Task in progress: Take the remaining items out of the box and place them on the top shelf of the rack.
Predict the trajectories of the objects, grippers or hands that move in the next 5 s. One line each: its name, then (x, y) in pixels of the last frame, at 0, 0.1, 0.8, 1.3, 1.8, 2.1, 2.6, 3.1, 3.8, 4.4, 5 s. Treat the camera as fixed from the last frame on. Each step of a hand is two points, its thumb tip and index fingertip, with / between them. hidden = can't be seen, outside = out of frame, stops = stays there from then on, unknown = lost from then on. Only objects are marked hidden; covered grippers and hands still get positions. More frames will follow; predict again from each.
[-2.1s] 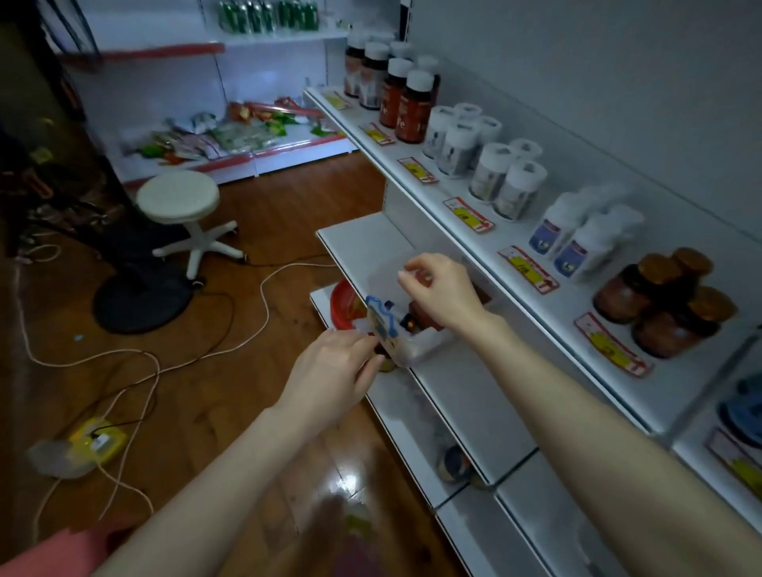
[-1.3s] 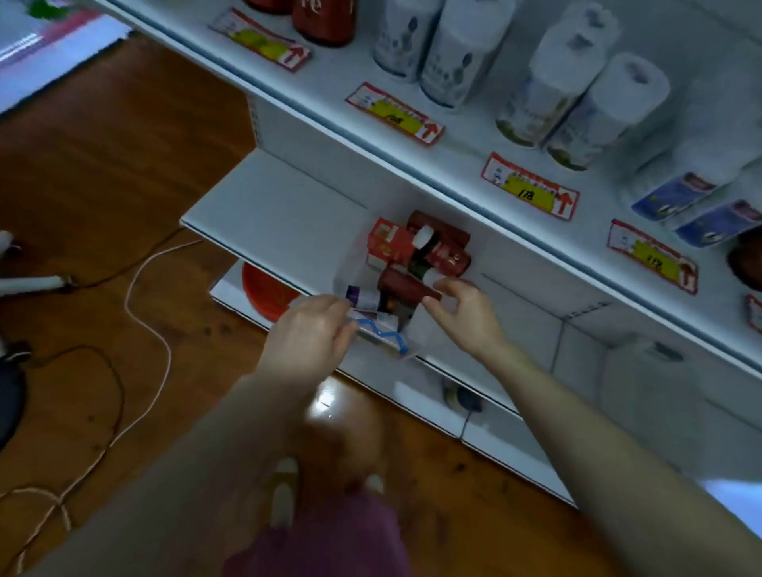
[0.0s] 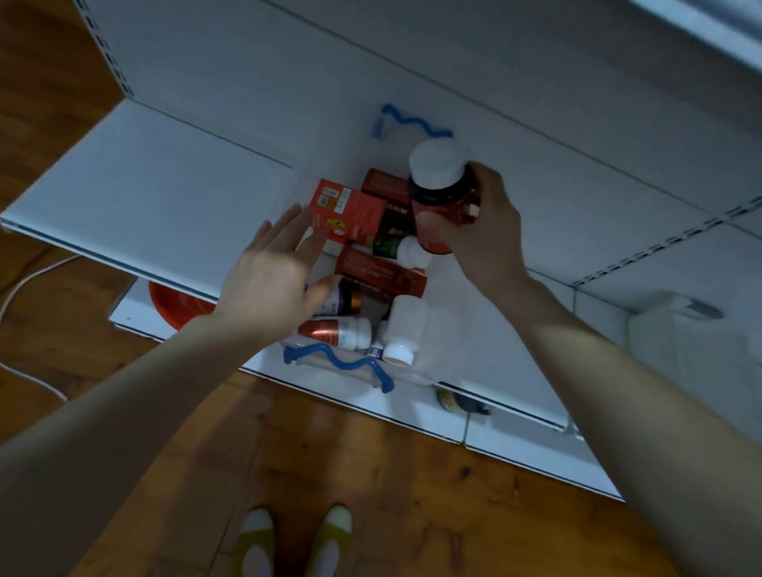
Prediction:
red Fe supplement bottle with white cap: (442, 198) (465, 199) (475, 228) (473, 232) (471, 274) (585, 399) hidden hidden hidden hidden hidden
long dark red peptide powder box: (381, 272) (381, 272) (393, 278) (401, 270) (357, 297) (281, 483) hidden hidden hidden hidden hidden
left hand: (328, 280)/(311, 243) (353, 286)/(335, 246) (362, 285)/(370, 253) (390, 282)/(379, 254) (362, 308)/(333, 266) (279, 469)/(228, 381) unknown
right hand: (420, 211)/(458, 167) (443, 213)/(486, 169) (456, 250)/(501, 200) (452, 255)/(497, 205) (435, 313)/(492, 239) (537, 441)/(661, 315) unknown

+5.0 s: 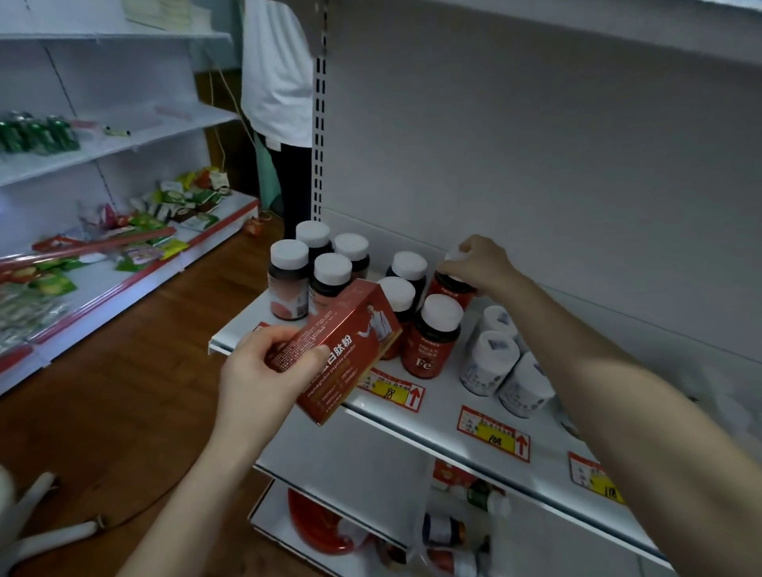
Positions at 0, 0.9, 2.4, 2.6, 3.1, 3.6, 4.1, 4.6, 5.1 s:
long dark red peptide powder box: (338, 349) (344, 345) outside outside hidden hidden hidden outside outside
left hand: (337, 345)/(310, 331) (323, 339)/(313, 334) outside outside outside unknown
right hand: (440, 263)/(459, 253) (439, 252)/(457, 241) outside unknown

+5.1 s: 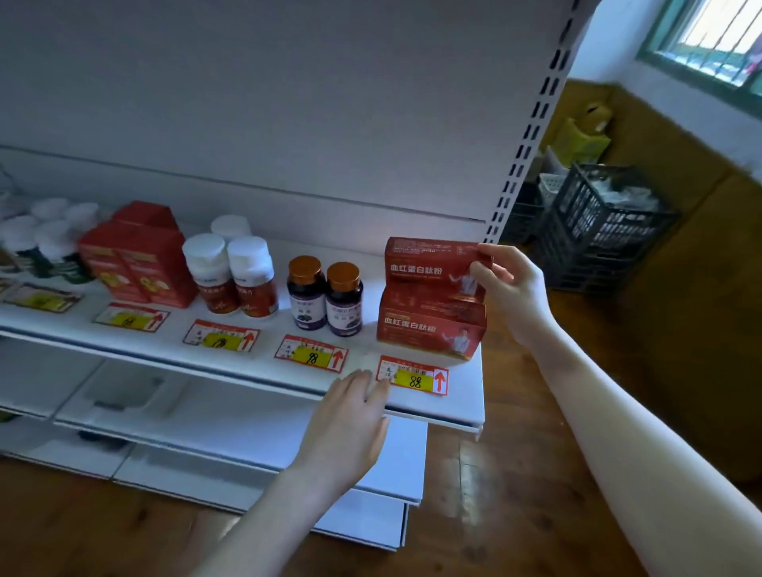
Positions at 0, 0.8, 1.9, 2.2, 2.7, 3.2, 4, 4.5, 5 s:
long dark red peptide powder box: (435, 269) (431, 287) hidden hidden hidden hidden hidden hidden hidden
left hand: (377, 440)/(380, 395) (377, 441)/(375, 400) outside outside outside outside outside outside outside
right hand: (474, 263)/(476, 249) (473, 289)/(466, 287) outside outside outside outside outside outside outside

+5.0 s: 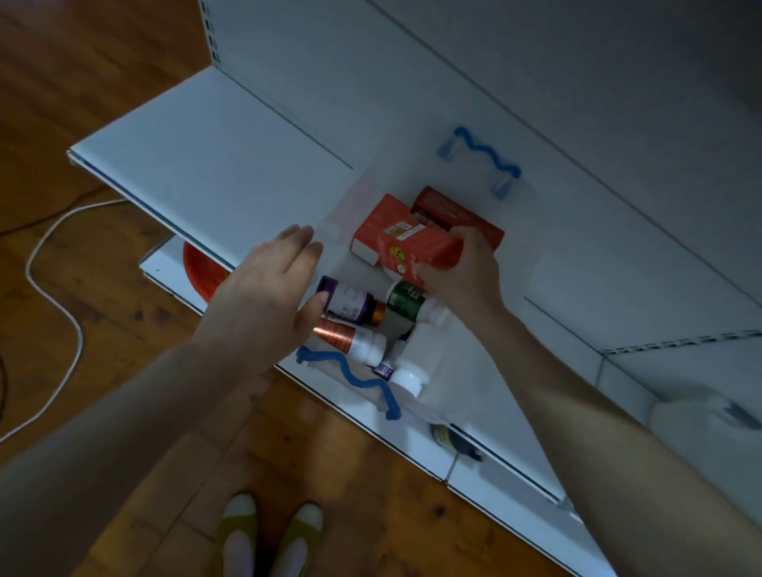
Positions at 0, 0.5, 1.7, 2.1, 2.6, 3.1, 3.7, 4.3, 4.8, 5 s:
small red box with yellow cartoon: (419, 252) (536, 303) (545, 353) outside hidden hidden hidden hidden hidden outside
white bottle with green label: (416, 303) (416, 303) (410, 299) (485, 480) hidden hidden hidden hidden hidden hidden
left hand: (316, 295)/(306, 256) (429, 289)/(432, 256) (421, 335)/(411, 287) outside/(526, 486) unknown
right hand: (412, 261)/(445, 231) (535, 336)/(590, 308) (538, 401)/(599, 381) outside unknown

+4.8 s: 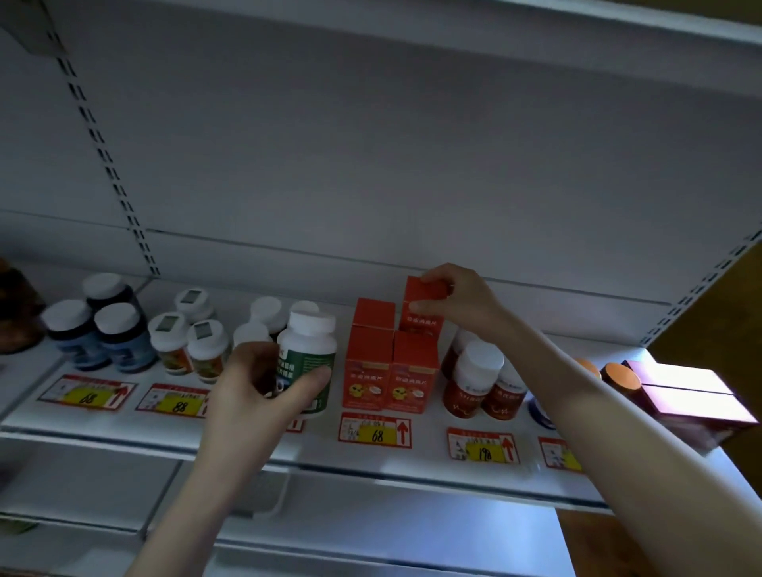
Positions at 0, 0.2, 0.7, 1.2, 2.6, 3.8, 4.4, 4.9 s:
small red box with yellow cartoon: (424, 307) (418, 311) (415, 319) stops
white bottle with green label: (306, 363) (306, 366) (309, 364) (336, 355) (256, 277) (273, 297) stops
left hand: (331, 370)/(297, 352) (327, 376)/(297, 356) (329, 374)/(300, 355) (365, 374)/(326, 348) (235, 439)/(227, 420) (224, 482)/(239, 446) (208, 495)/(223, 461) outside
right hand: (408, 306)/(417, 281) (398, 318)/(409, 290) (403, 322)/(405, 314) (357, 288)/(355, 300) (260, 238)/(259, 229) (269, 282)/(274, 278) (260, 278)/(270, 266) outside

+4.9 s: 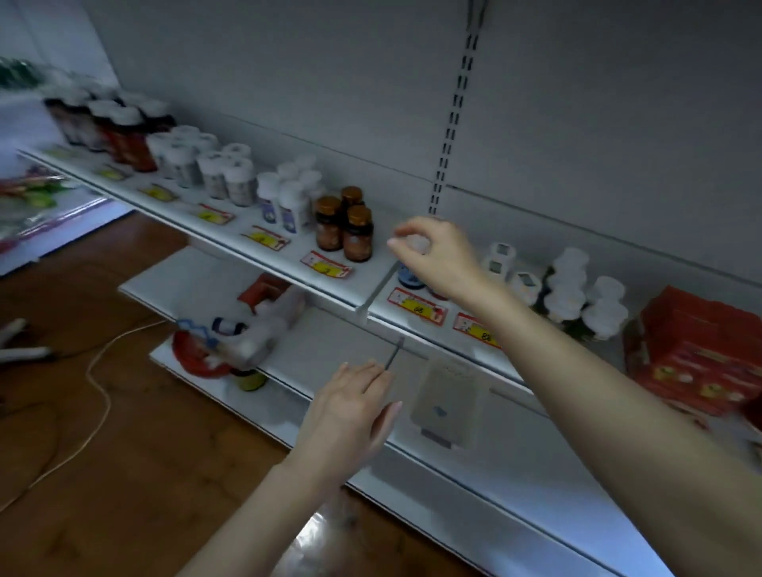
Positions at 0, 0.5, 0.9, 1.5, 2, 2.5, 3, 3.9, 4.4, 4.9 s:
plain white bottle: hidden hidden hidden hidden (240, 323) (248, 334) (235, 331) (205, 292) (158, 280) (158, 279)
left hand: (402, 392)/(391, 383) (72, 406)/(89, 392) (68, 342)/(82, 340) (125, 301)/(133, 305) (184, 315)/(188, 304) (189, 308)/(193, 305) (189, 308)/(193, 305) (198, 294)/(201, 281) (158, 274)/(158, 265) (161, 270)/(160, 263)
right hand: (391, 238)/(390, 229) (135, 286)/(149, 280) (137, 280)/(149, 277) (201, 292)/(215, 288) (228, 322)/(248, 312) (235, 343)/(255, 326) (221, 335)/(244, 320) (220, 291)/(228, 286) (223, 313)/(242, 304) (238, 334)/(249, 328)

